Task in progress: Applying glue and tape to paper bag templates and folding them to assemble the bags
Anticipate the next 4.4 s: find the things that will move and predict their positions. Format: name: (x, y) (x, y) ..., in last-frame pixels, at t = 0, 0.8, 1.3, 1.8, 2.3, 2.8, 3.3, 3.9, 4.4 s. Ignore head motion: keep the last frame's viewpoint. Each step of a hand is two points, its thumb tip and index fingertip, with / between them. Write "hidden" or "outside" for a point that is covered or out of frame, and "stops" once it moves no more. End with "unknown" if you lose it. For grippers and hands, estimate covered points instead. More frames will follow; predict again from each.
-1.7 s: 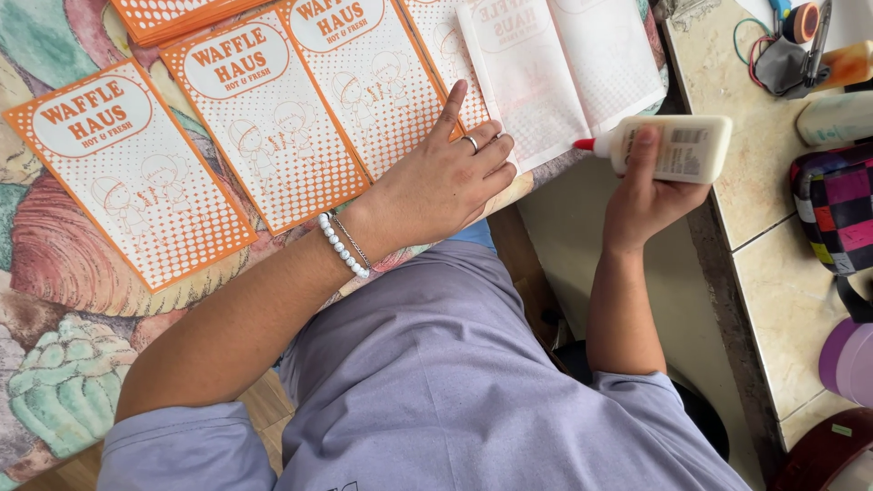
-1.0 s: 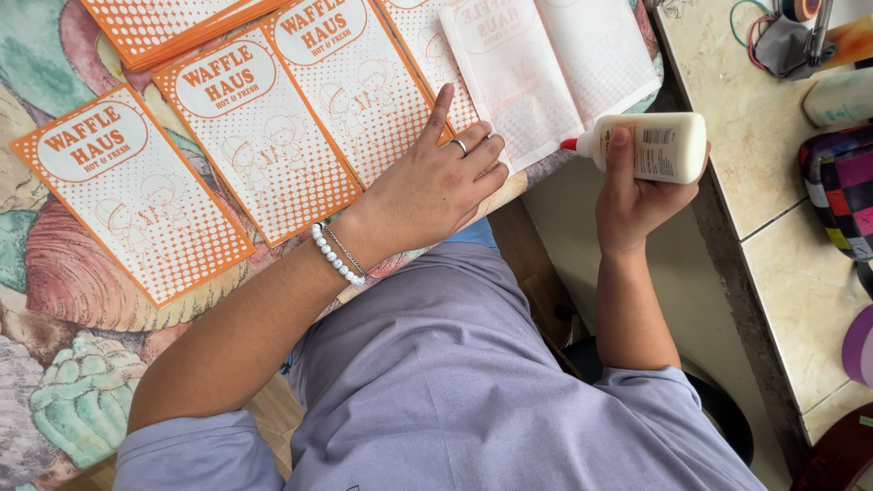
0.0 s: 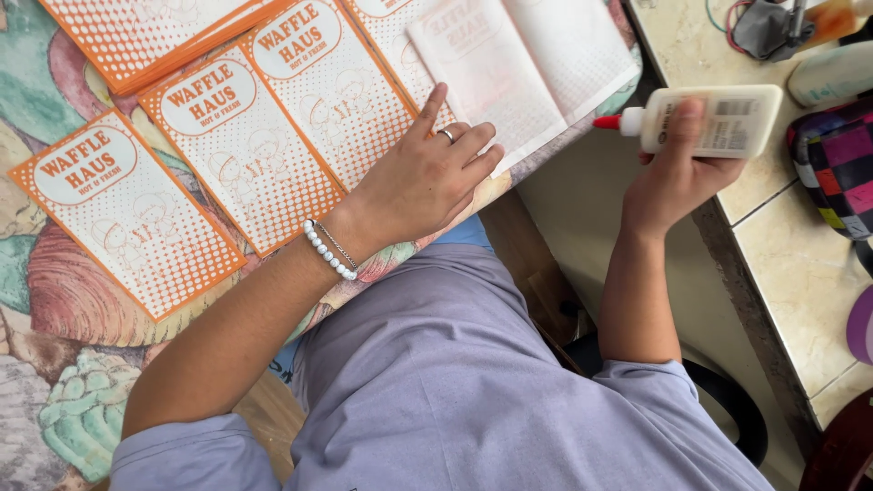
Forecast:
white glue bottle with red tip: (703, 121) (740, 172) (670, 143) (643, 122) (535, 180) (531, 178) (524, 183) (530, 179) (574, 157)
orange and white Waffle Haus paper bag: (525, 57) (515, 53) (470, 98) (466, 100) (457, 83) stops
left hand: (477, 180)/(498, 149) (500, 114)/(495, 68) (455, 156)/(473, 118) (467, 170)/(486, 146) (461, 177)/(474, 141) (457, 192)/(470, 139) stops
right hand: (691, 106)/(703, 118) (744, 155)/(735, 170) (663, 127)/(673, 136) (621, 109)/(636, 116) (503, 180)/(540, 167) (502, 177)/(530, 169) (498, 179)/(528, 170) (507, 173)/(541, 167) (550, 145)/(575, 145)

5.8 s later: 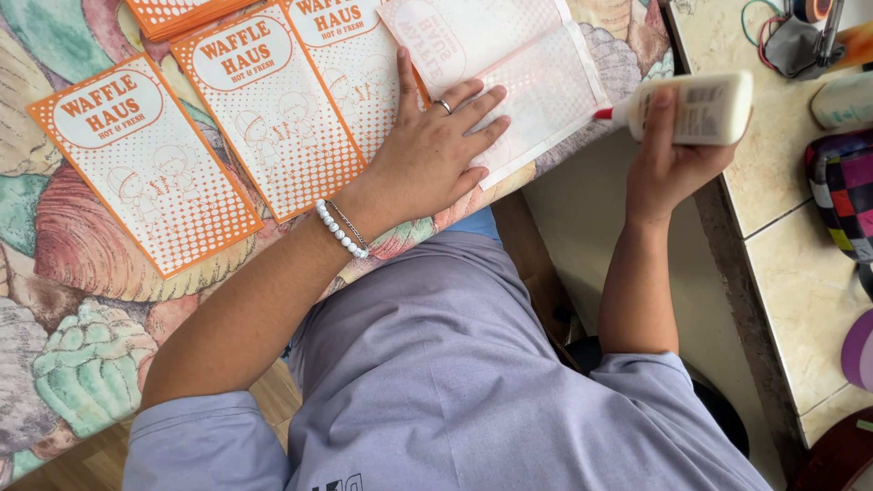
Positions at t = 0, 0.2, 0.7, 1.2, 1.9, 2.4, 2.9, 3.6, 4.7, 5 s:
white glue bottle with red tip: (685, 109) (679, 107) (686, 101) (815, 152) (789, 164) (788, 149) (776, 106) (784, 107) (808, 124) (808, 124)
orange and white Waffle Haus paper bag: (499, 60) (498, 59) (502, 58) (528, 67) (508, 76) (579, 114) (567, 121) (587, 128) (510, 216) (504, 228)
left hand: (485, 176)/(504, 123) (485, 174)/(504, 123) (485, 175)/(507, 122) (494, 121)/(520, 97) (433, 59)/(435, 3) (517, 97)/(569, 67) (568, 229)/(584, 181) (541, 154)/(555, 98) (482, 196)/(477, 182) (469, 194)/(463, 182)
right hand: (665, 92)/(698, 98) (660, 92)/(694, 98) (666, 84)/(703, 92) (822, 141)/(819, 131) (795, 177)/(833, 179) (769, 143)/(803, 149) (765, 98)/(817, 102) (740, 107)/(860, 99) (555, 181)/(705, 98) (552, 180)/(676, 95)

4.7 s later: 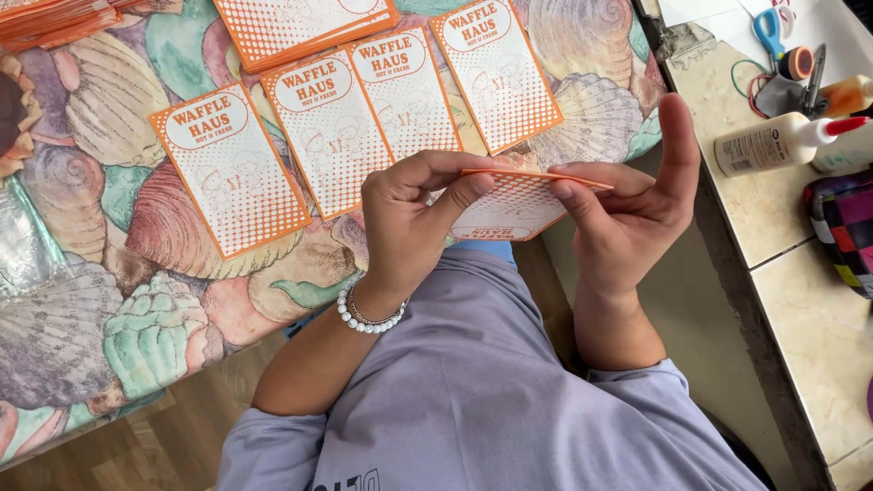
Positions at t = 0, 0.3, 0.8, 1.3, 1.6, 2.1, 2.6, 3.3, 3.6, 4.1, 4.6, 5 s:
orange and white Waffle Haus paper bag: (516, 202) (514, 216) (513, 221) hidden (472, 198) (511, 203) (501, 185) (511, 184) (505, 192) (491, 190) (500, 178) (513, 164)
left hand: (491, 177)/(488, 166) (481, 177)/(477, 168) (466, 176)/(470, 171) (449, 195)/(453, 189) (347, 182)/(354, 179) (427, 171)/(422, 167) (400, 166)/(411, 160) (406, 168)/(415, 164) (477, 223)/(488, 187) (491, 253)/(487, 201) (472, 254)/(474, 200) (477, 244)/(473, 191)
right hand: (555, 179)/(676, 111) (552, 177)/(652, 108) (544, 175)/(611, 115) (493, 180)/(501, 175) (498, 215)/(537, 113) (530, 197)/(578, 78) (582, 155)/(646, 87) (573, 148)/(605, 112) (546, 155)/(546, 141) (501, 199)/(484, 164) (563, 173)/(549, 141) (591, 172)/(590, 135)

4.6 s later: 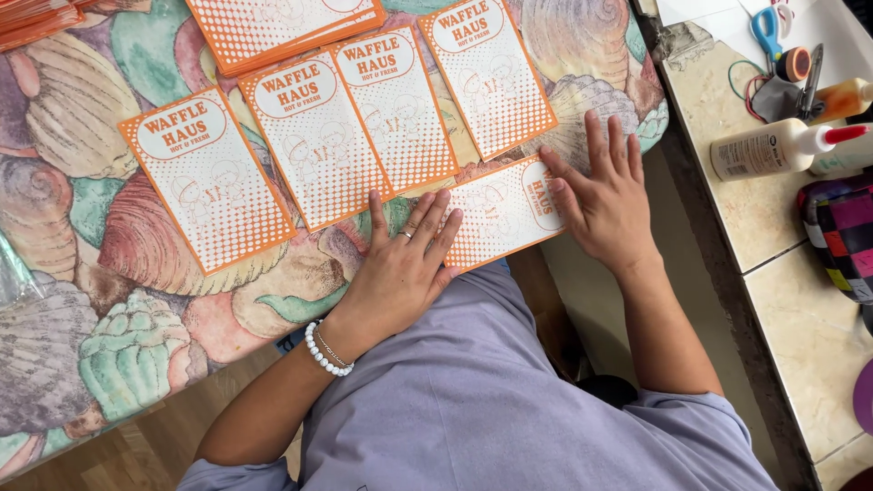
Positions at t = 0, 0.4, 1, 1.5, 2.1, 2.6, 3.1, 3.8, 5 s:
orange and white Waffle Haus paper bag: (491, 214) (499, 208) (642, 127) (572, 86) (602, 56) stops
orange and white Waffle Haus paper bag: (488, 75) (488, 75) (488, 75) (488, 62) (494, 55) (502, 59) (494, 83) (520, 73) (531, 84)
left hand: (462, 268)/(464, 213) (467, 259)/(463, 204) (502, 176)/(510, 152) (483, 146)/(484, 159) (496, 120)/(502, 112) (451, 90)/(470, 78) (478, 137)/(483, 120) (476, 148)/(502, 91) (484, 165)/(506, 124)
right hand: (555, 184)/(541, 150) (584, 184)/(583, 145) (653, 169)/(704, 121) (607, 99)/(626, 40) (510, 146)/(519, 105) (505, 141)/(495, 119) (539, 123)/(563, 94) (576, 151)/(624, 110) (728, 162)/(826, 158)

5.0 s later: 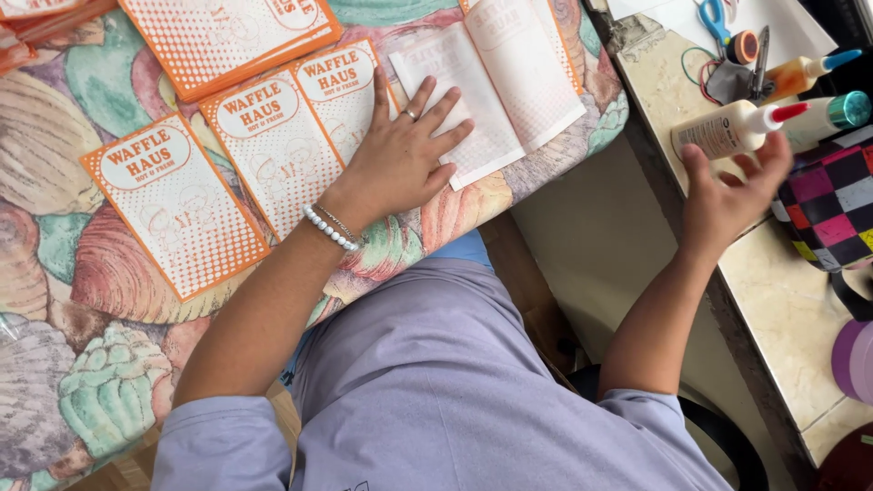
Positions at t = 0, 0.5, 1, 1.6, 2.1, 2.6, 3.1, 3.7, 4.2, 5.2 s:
white glue bottle with red tip: (720, 132) (712, 141) (742, 140) (518, 163) (520, 166) (529, 153) (535, 150) (514, 166) (523, 162) (575, 142)
right hand: (692, 144)/(781, 133) (668, 152)/(732, 153) (744, 154)/(807, 133) (497, 164)/(529, 162) (488, 161)/(515, 171) (500, 145)/(516, 157) (507, 141)/(521, 150) (487, 156)/(503, 166) (501, 151)/(518, 160) (555, 125)/(566, 139)

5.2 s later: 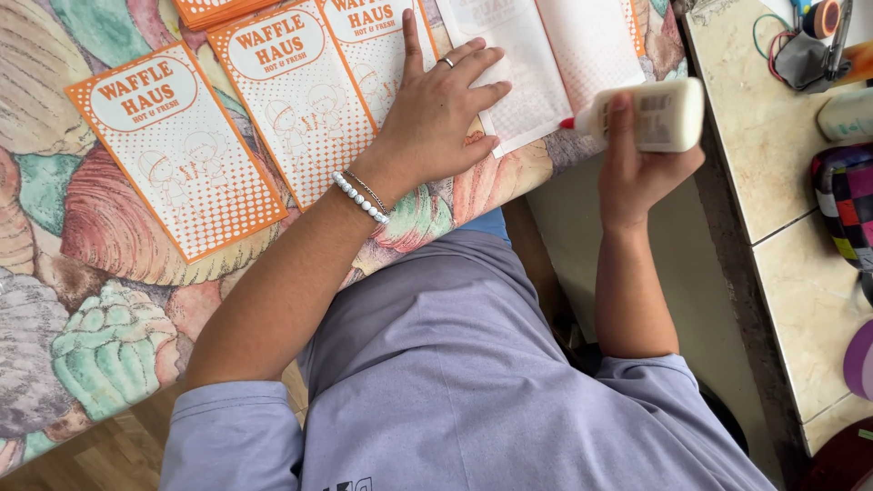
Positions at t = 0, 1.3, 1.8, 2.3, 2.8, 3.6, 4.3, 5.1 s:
white glue bottle with red tip: (642, 116) (759, 184) (766, 180) (677, 191) (572, 185) (572, 183) (583, 178) (622, 163)
orange and white Waffle Haus paper bag: (544, 44) (545, 57) (581, 54) (539, 92) (537, 122) stops
left hand: (489, 138)/(509, 95) (537, 1)/outside (537, 0)/(552, 10) (464, 131)/(489, 117) (494, 177)/(461, 142) (479, 191)/(459, 131) (488, 191)/(458, 135) (489, 190)/(458, 138)
right hand: (622, 95)/(628, 112) (780, 172)/(749, 179) (788, 165)/(758, 172) (652, 185)/(682, 186) (527, 182)/(555, 176) (540, 176)/(560, 179) (551, 167)/(572, 187) (597, 153)/(653, 161)

